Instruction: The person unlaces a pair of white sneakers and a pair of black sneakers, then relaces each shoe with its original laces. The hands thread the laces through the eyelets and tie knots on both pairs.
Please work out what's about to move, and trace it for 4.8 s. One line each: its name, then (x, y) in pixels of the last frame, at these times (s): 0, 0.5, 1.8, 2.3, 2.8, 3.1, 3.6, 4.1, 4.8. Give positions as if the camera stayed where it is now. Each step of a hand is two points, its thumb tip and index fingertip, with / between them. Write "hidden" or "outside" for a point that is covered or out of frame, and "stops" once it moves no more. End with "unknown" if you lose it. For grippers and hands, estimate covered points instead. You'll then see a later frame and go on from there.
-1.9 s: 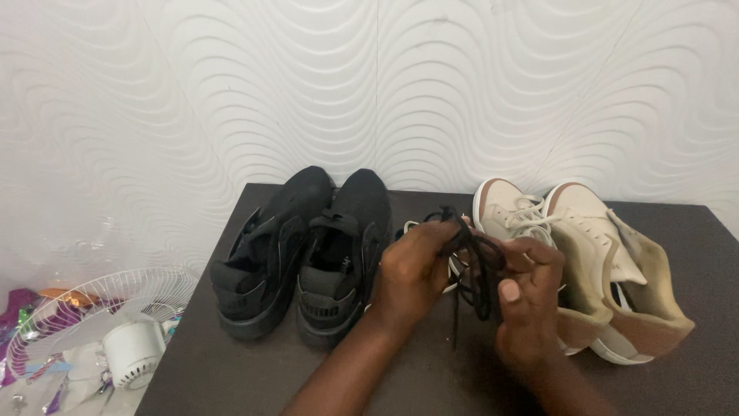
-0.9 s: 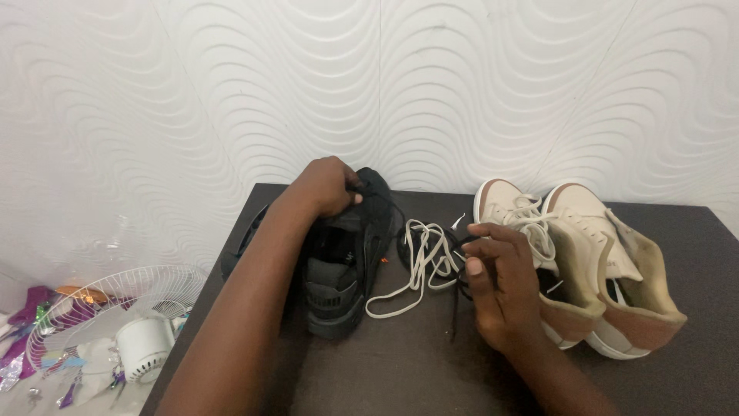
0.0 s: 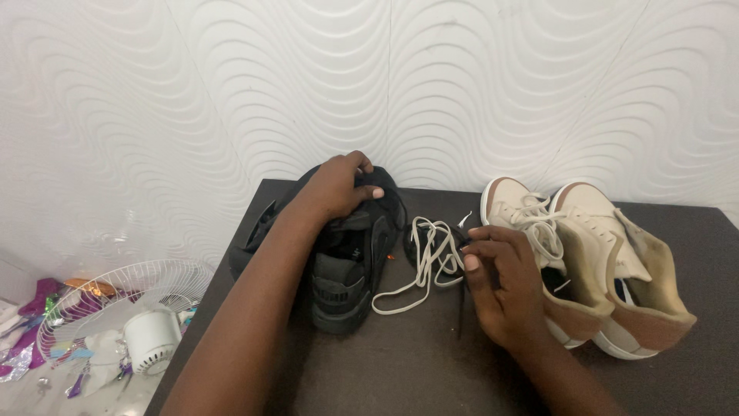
black shoelace: (458, 254) (457, 256) (468, 276) stops
white shoelace: (426, 261) (426, 261) (443, 250) (419, 230) (454, 259) (454, 258) (482, 234) (453, 238) (535, 228)
left hand: (379, 195)/(366, 170) (386, 191)/(371, 167) (437, 250)/(433, 232) (458, 258)/(463, 250) (461, 254)/(451, 236) (434, 236)/(430, 227) (483, 287)/(490, 255) (471, 266)/(473, 248) (458, 239)/(453, 245)
right hand: (470, 258)/(470, 251) (475, 254)/(474, 247) (462, 254)/(462, 240) (459, 260)/(455, 237) (456, 266)/(452, 254) (457, 261)/(466, 241) (497, 250)/(506, 238) (469, 257)/(478, 233) (567, 230)/(572, 221)

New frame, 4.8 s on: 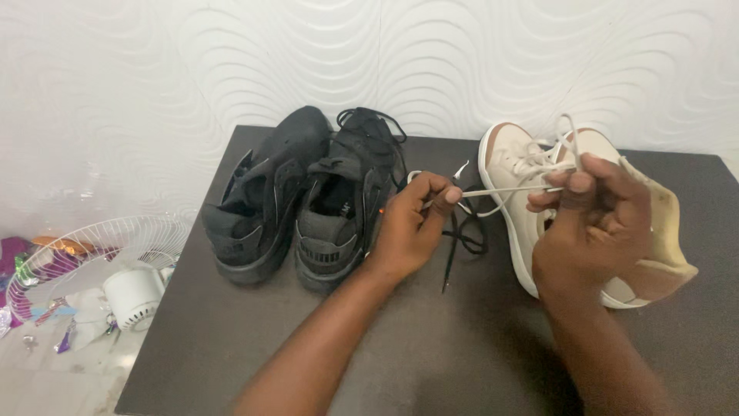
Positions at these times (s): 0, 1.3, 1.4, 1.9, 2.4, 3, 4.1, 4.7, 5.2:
white shoelace: (543, 176) (568, 154) (599, 148) (458, 219) (455, 224) (457, 216) (454, 216) (455, 217) (467, 224)
left hand: (457, 192)/(451, 200) (445, 186)/(441, 187) (443, 186)/(439, 186) (456, 199)/(452, 188) (455, 199)/(454, 191) (442, 211)/(456, 193) (442, 209)/(447, 193) (445, 206)/(447, 193) (457, 212)/(459, 196)
right hand: (576, 177)/(582, 168) (647, 156)/(648, 137) (703, 152)/(691, 131) (468, 198)/(468, 184) (458, 217)/(459, 181) (469, 203)/(468, 184) (460, 222)/(476, 188) (457, 227)/(469, 191) (475, 227)/(483, 197)

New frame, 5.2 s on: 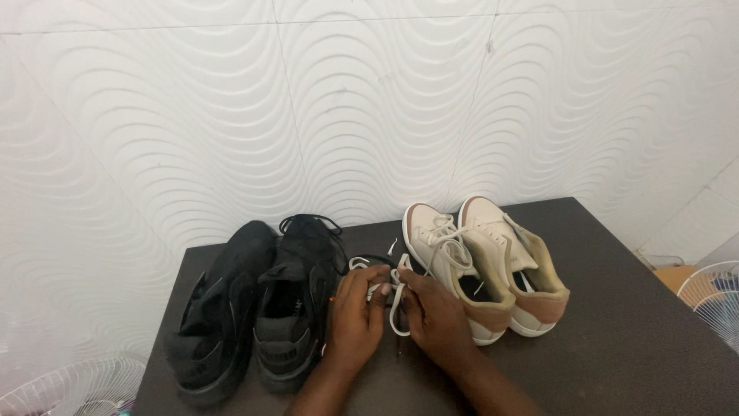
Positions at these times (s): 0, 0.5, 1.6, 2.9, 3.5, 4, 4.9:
white shoelace: (396, 292) (406, 285) (406, 264) (423, 262) (509, 228) (404, 278) (523, 218)
left hand: (386, 284)/(385, 271) (393, 281)/(394, 276) (390, 281)/(393, 273) (387, 278)/(389, 270) (405, 293)/(407, 281) (400, 281)/(399, 281) (404, 280)/(398, 283)
right hand: (404, 293)/(403, 268) (416, 289)/(411, 259) (408, 290)/(407, 264) (438, 265)/(442, 254) (540, 212)/(543, 212) (409, 313)/(407, 282) (554, 203)/(561, 202)

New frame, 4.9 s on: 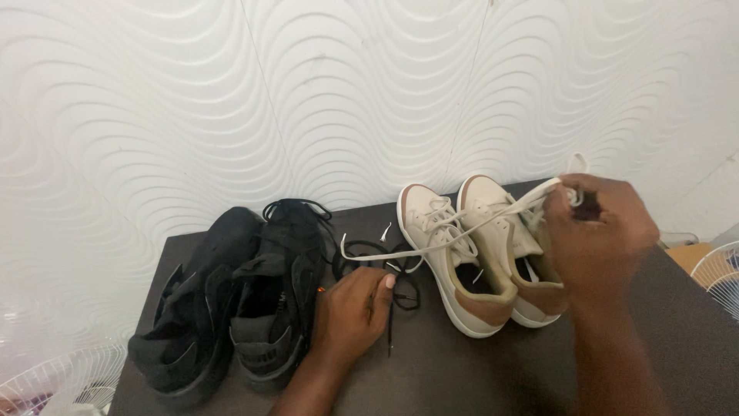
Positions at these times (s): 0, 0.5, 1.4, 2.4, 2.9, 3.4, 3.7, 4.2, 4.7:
black shoelace: (387, 266) (387, 266) (387, 266) (387, 266) (387, 266) (340, 279) (334, 281) (342, 287) (347, 284)
white shoelace: (525, 205) (511, 217) (430, 253) (517, 228) (508, 222) (527, 255) stops
left hand: (389, 277)/(384, 280) (412, 296)/(409, 262) (402, 285)/(396, 273) (378, 273)/(375, 258) (399, 296)/(365, 252) (355, 271)/(359, 258) (352, 271)/(355, 249) (375, 279)/(369, 245) (382, 283)/(372, 238)
right hand: (563, 187)/(572, 186) (516, 214)/(510, 205) (431, 281)/(427, 266) (525, 243)/(530, 226) (509, 219)/(512, 213) (365, 265)/(364, 243) (365, 281)/(377, 233) (376, 273)/(362, 263) (391, 264)/(386, 228)

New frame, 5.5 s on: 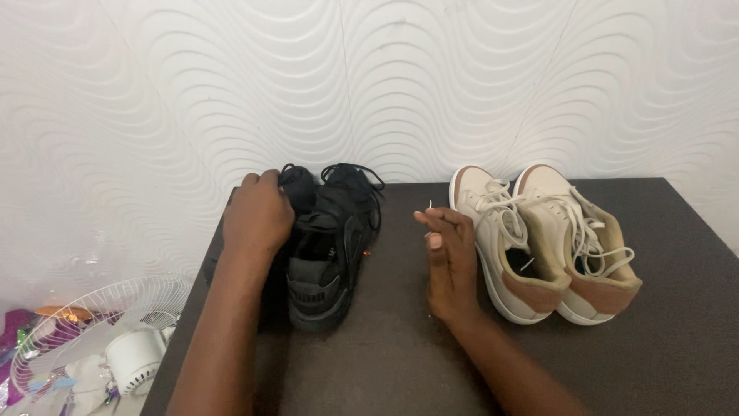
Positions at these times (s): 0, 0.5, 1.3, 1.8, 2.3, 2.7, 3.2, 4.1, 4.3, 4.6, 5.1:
black shoelace: (286, 176) (286, 172) (279, 160) (259, 149) (261, 156) (273, 177) (250, 195) stops
white sneaker with brown trim: (508, 245) (508, 245) (508, 245) (508, 245) (508, 245) (508, 245) (508, 245) (508, 245) (508, 245) (481, 224) (490, 240)
white shoelace: (501, 207) (501, 207) (501, 207) (501, 207) (501, 207) (501, 207) (501, 207) (501, 207) (501, 207) (501, 207) (483, 206)
left hand: (280, 187)/(274, 174) (273, 193)/(268, 176) (280, 169)/(266, 177) (260, 156)/(246, 162) (253, 174)/(249, 165) (285, 186)/(260, 183) (397, 190)/(396, 167) (430, 222)/(432, 214) (425, 220)/(429, 216) (423, 219)/(428, 215) (430, 215)/(427, 198)
right hand: (435, 237)/(418, 215) (433, 235)/(416, 220) (434, 232)/(415, 228) (432, 230)/(415, 230) (429, 231)/(416, 231) (429, 231)/(416, 229) (430, 232)/(420, 226) (421, 232)/(427, 218) (435, 227)/(447, 206) (481, 217)/(512, 194) (498, 194)/(511, 192)

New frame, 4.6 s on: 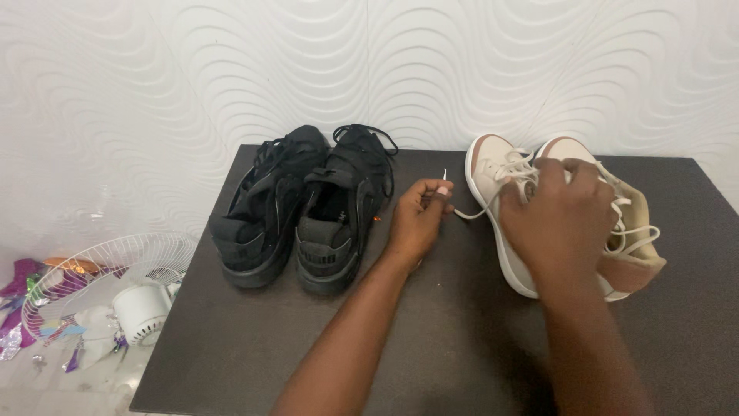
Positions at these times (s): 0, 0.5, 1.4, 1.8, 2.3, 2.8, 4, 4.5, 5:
white sneaker with brown trim: (508, 196) (515, 215) (492, 226) (471, 225) (470, 224) (475, 247) (478, 253) stops
white shoelace: (516, 171) (509, 180) (490, 193) (473, 197) (471, 194) (466, 213) (481, 185) (472, 195) (481, 190)
left hand: (445, 191)/(450, 187) (453, 186)/(450, 169) (476, 195)/(469, 171) (456, 191)/(453, 181) (452, 187)/(446, 176) (435, 172)/(434, 173) (455, 183)/(450, 186) (447, 184)/(449, 187) (464, 190)/(456, 195)
right hand: (510, 189)/(545, 166) (530, 166)/(542, 165) (519, 175)/(512, 177) (510, 183)/(495, 181) (489, 191)/(485, 169) (485, 220)/(464, 188) (535, 167)/(531, 165) (497, 194)/(488, 179) (509, 178)/(500, 183)

